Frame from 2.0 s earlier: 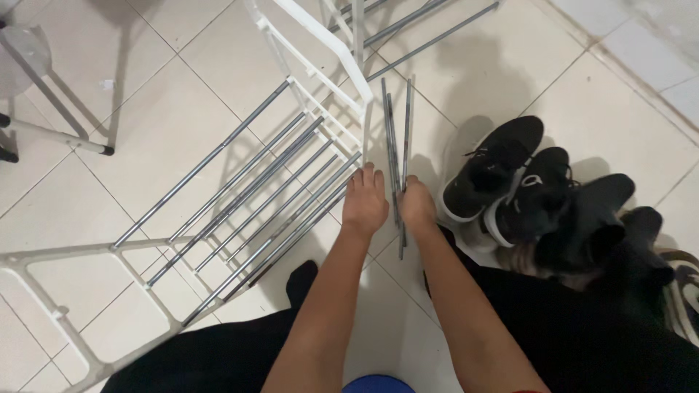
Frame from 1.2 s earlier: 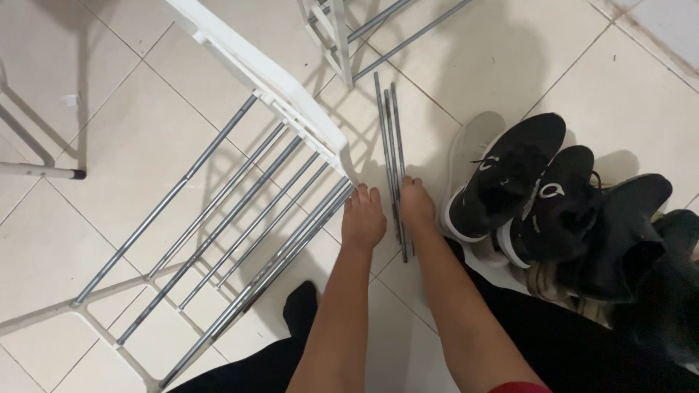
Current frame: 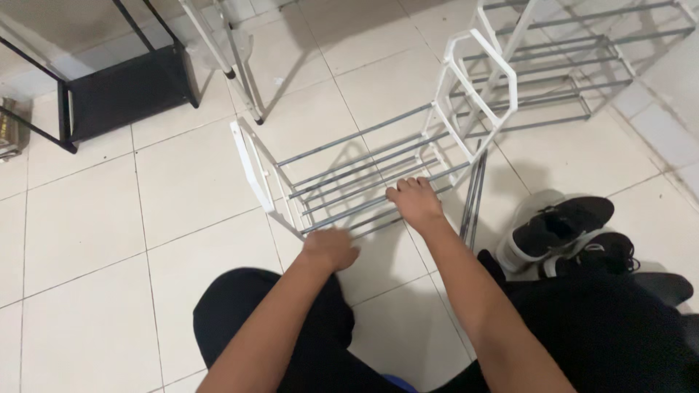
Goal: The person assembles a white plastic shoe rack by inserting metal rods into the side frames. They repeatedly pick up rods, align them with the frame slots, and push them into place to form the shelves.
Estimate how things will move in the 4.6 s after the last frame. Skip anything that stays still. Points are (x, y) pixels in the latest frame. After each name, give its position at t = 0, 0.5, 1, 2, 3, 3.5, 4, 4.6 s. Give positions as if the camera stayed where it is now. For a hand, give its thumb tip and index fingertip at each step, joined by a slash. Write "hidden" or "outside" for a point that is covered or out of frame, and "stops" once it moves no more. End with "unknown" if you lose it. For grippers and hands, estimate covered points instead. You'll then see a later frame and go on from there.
white plastic shoe rack with metal rods: (366, 169) (373, 163) (376, 167) (387, 175) (399, 180) (397, 185) (392, 176) (389, 176)
gray metal rod: (384, 199) (374, 201) (388, 202) (393, 209) (400, 216) (390, 221) (390, 214) (380, 212)
left hand: (354, 251)/(340, 250) (290, 223)/(271, 212) (295, 218)/(287, 212) (297, 219)/(288, 210) (299, 219)/(290, 209) (292, 217)/(287, 207) (291, 220)/(287, 206) (295, 221)/(272, 206)
right hand: (401, 200)/(393, 197) (379, 205)/(377, 195) (309, 219)/(307, 213) (306, 215)/(320, 219) (306, 210)/(323, 223) (298, 218)/(304, 213) (295, 216)/(309, 228) (343, 215)/(344, 200)

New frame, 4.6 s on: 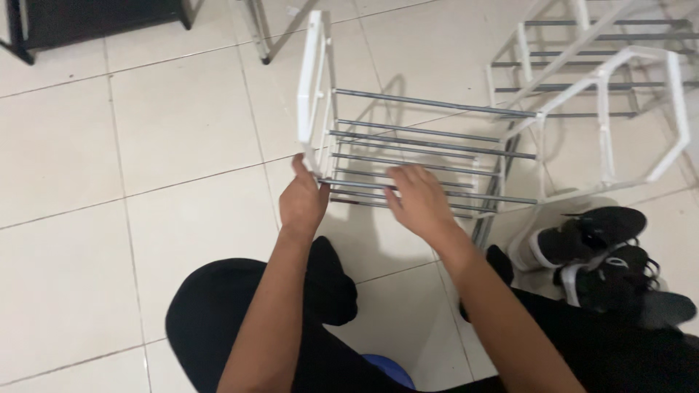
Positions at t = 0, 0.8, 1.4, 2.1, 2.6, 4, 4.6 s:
white plastic shoe rack with metal rods: (428, 147) (424, 143) (416, 141) (411, 142) (410, 136) (397, 130) (388, 135)
gray metal rod: (428, 191) (427, 186) (408, 191) (404, 192) (404, 188) (397, 182) (378, 191)
left hand: (326, 186)/(301, 165) (480, 211)/(478, 197) (515, 208)/(519, 194) (527, 203)/(512, 197) (509, 198)/(506, 196) (495, 195)/(509, 173) (499, 198)/(475, 199)
right hand: (387, 189)/(390, 173) (535, 195)/(552, 197) (534, 199)/(538, 205) (530, 201)/(537, 203) (529, 196)/(536, 197) (516, 190)/(525, 183) (505, 193)/(508, 185)

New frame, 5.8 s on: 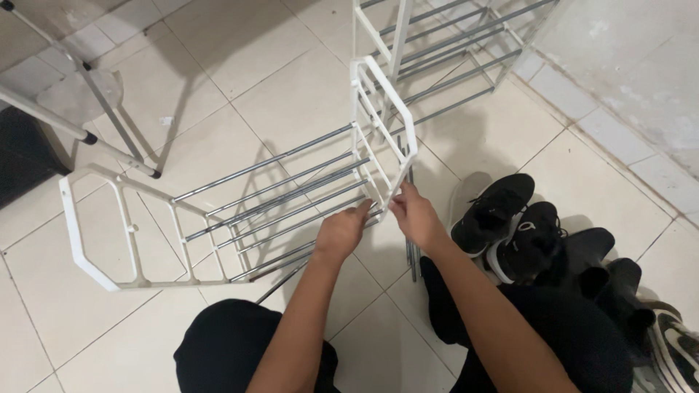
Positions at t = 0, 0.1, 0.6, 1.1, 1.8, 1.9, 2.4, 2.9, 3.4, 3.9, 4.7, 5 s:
white plastic shoe rack with metal rods: (273, 202) (272, 203) (271, 204) (271, 204) (271, 204) (271, 204) (271, 204) (271, 204) (271, 204) (271, 204) (302, 203) (317, 215)
gray metal rod: (315, 257) (307, 256) (332, 241) (423, 201) (427, 196) (425, 193) (415, 205) (411, 206) (410, 207) (409, 214) stops
gray metal rod: (277, 200) (277, 200) (277, 200) (277, 200) (277, 200) (277, 200) (277, 200) (277, 200) (277, 200) (277, 200) (295, 205) (307, 222)
left hand: (366, 217)/(367, 204) (368, 220)/(361, 204) (366, 237)/(357, 230) (355, 230)/(345, 232) (403, 236)/(405, 214) (407, 235)/(412, 217) (400, 241)/(399, 225) (390, 255)/(383, 234) (391, 249)/(383, 229) (371, 244)/(368, 227) (232, 254)/(190, 246) (220, 244)/(192, 253)
right hand: (392, 204)/(399, 184) (391, 209)/(401, 188) (434, 207)/(421, 200) (431, 202)/(437, 187) (407, 229)/(421, 211) (408, 227)/(418, 210) (405, 229)/(414, 217) (406, 231)/(412, 221) (410, 238)/(414, 232) (374, 231)/(380, 231) (302, 220)/(292, 199) (312, 240)/(303, 217)

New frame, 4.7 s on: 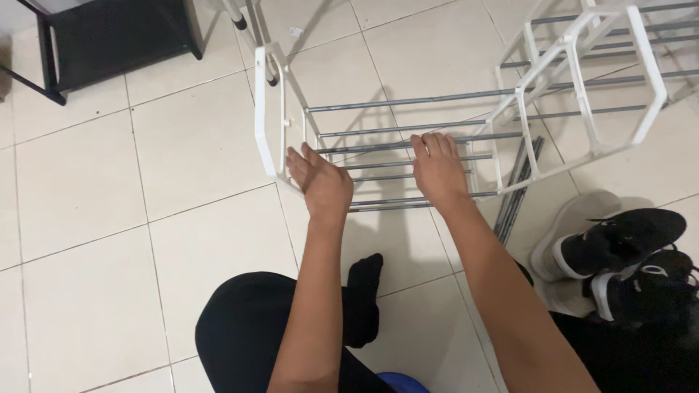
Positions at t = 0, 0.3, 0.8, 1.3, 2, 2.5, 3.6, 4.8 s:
white plastic shoe rack with metal rods: (421, 144) (433, 163) (439, 180) (432, 184) (433, 182) (432, 176) (432, 180) (438, 185)
gray metal rod: (418, 143) (428, 165) (433, 187) (432, 190) (431, 184) (431, 179) (431, 182) (438, 189)
left hand: (336, 169)/(303, 147) (330, 155)/(299, 154) (319, 154)/(318, 168) (318, 163)/(317, 176) (317, 169)/(315, 177) (315, 168)/(317, 177) (318, 169)/(317, 178) (321, 169)/(320, 176)
right hand: (414, 163)/(414, 136) (419, 186)/(422, 159) (393, 196)/(397, 178) (382, 183)/(390, 190) (352, 185)/(372, 186) (348, 179)/(363, 182) (344, 189)/(350, 183) (345, 187)/(347, 184)

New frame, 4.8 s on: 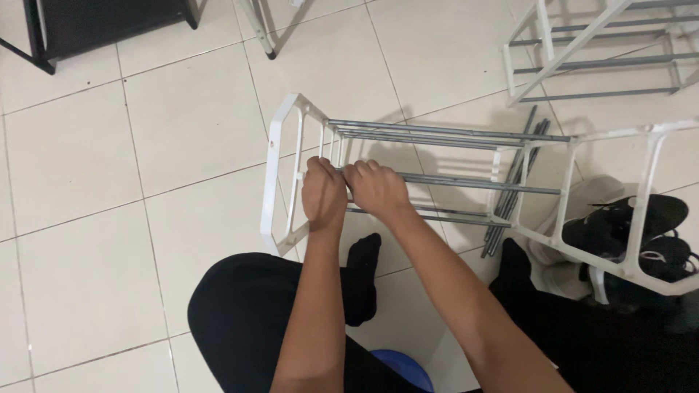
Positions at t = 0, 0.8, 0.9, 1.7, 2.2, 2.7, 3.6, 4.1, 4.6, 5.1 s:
right hand: (350, 178)/(351, 175) (345, 171)/(355, 172) (347, 172)/(355, 176) (347, 173)/(353, 175) (344, 169)/(353, 167) (342, 163)/(355, 176) (335, 162)/(348, 177) (345, 176)/(342, 165) (337, 166)/(348, 178) (346, 175)/(347, 174)

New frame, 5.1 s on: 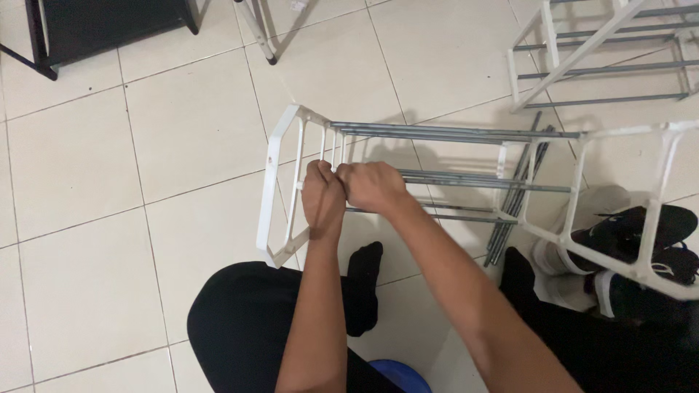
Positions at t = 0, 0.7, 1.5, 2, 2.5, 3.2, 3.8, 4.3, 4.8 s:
white plastic shoe rack with metal rods: (448, 177) (450, 178) (427, 165) (415, 155) (413, 152) (408, 154) stops
gray metal rod: (451, 181) (449, 182) (434, 162) (423, 152) (415, 152) (412, 166) (410, 168) (409, 173) (415, 173)
left hand: (323, 161)/(330, 167) (342, 169)/(321, 143) (441, 193)/(430, 148) (510, 182)/(520, 168) (530, 170)/(528, 167) (538, 170)/(526, 167) (537, 170)/(521, 172) (527, 174)/(530, 166) (525, 168)/(530, 161)
right hand: (350, 183)/(350, 182) (353, 173)/(357, 157) (539, 196)/(569, 171) (541, 189)/(562, 182) (551, 183)/(557, 184) (550, 188)/(558, 183) (549, 184)/(555, 181) stops

